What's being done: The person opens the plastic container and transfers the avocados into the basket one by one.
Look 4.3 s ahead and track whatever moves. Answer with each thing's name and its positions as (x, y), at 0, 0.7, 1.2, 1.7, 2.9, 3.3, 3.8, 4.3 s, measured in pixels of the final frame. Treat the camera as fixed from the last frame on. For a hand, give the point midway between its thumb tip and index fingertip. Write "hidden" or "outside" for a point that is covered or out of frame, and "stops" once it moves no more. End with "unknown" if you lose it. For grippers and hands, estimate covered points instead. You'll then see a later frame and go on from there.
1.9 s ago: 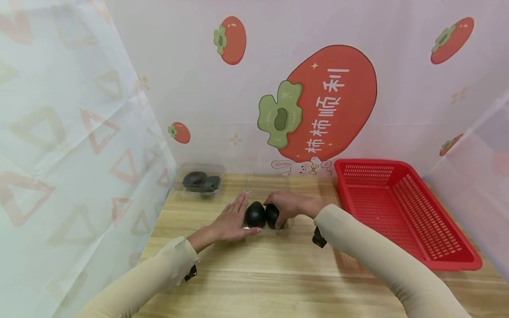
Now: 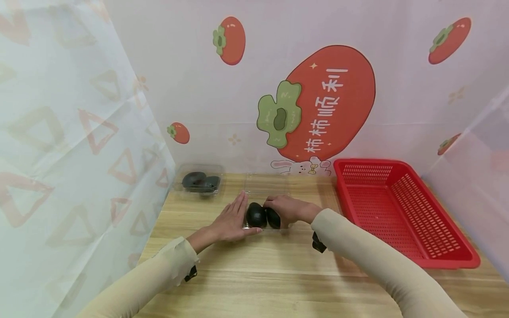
dark avocado: (274, 218) (275, 212) (277, 205) (279, 198) (307, 180) (321, 174) (339, 168) (356, 167)
right hand: (271, 222) (272, 218) (273, 210) (273, 204) (299, 184) (313, 177) (330, 171) (348, 168)

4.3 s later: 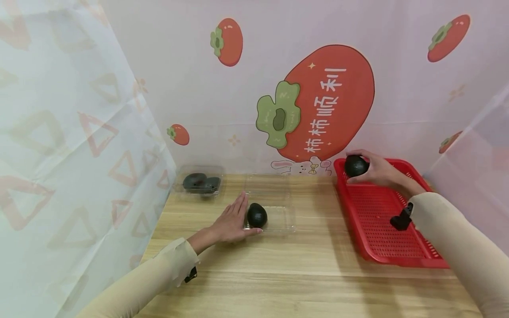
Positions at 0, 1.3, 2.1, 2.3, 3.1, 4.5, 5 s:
dark avocado: (356, 166) (362, 181) (355, 187) (355, 188) (354, 190) (357, 193) (357, 193)
right hand: (348, 168) (356, 184) (352, 192) (352, 193) (351, 195) (367, 176) (359, 172)

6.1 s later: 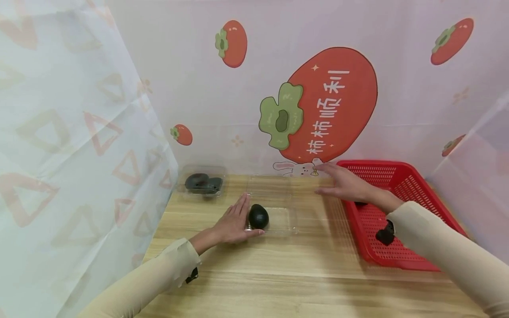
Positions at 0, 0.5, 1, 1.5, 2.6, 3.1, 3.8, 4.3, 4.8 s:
right hand: (314, 180) (293, 192) (275, 197) (268, 203) (259, 211) (255, 213) (256, 217) (261, 218) (263, 219)

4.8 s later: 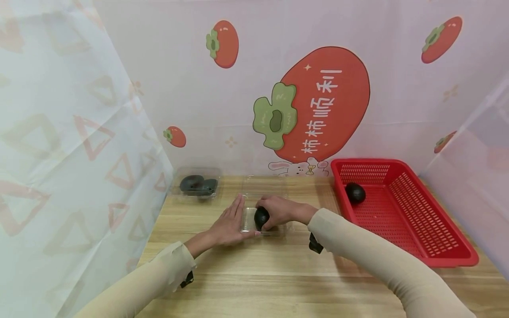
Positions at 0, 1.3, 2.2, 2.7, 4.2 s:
dark avocado: (262, 218) (260, 218) (261, 219) (262, 218) (265, 207)

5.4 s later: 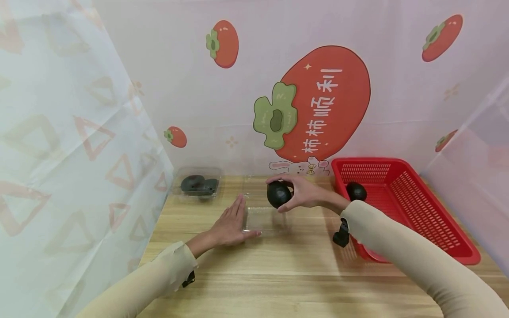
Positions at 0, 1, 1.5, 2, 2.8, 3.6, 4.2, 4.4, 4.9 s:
dark avocado: (279, 194) (302, 184) (315, 177) (331, 171) (353, 169) (368, 172) (374, 177) (376, 179) (375, 185)
right hand: (272, 198) (295, 187) (309, 179) (324, 172) (347, 169) (363, 173) (369, 179) (371, 180) (371, 188)

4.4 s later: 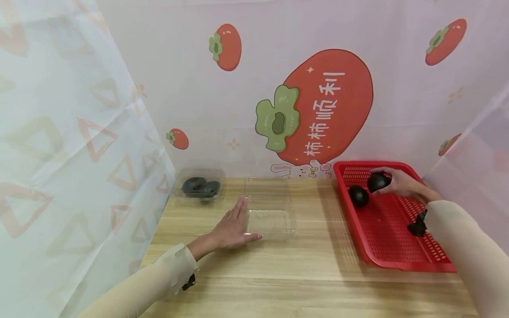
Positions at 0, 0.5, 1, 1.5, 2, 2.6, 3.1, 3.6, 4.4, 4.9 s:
dark avocado: (379, 183) (377, 188) (372, 190) (371, 191) stops
right hand: (374, 184) (374, 191) (369, 193) (368, 194) (366, 193) (370, 185) (365, 175) (342, 175) (308, 192) (290, 211)

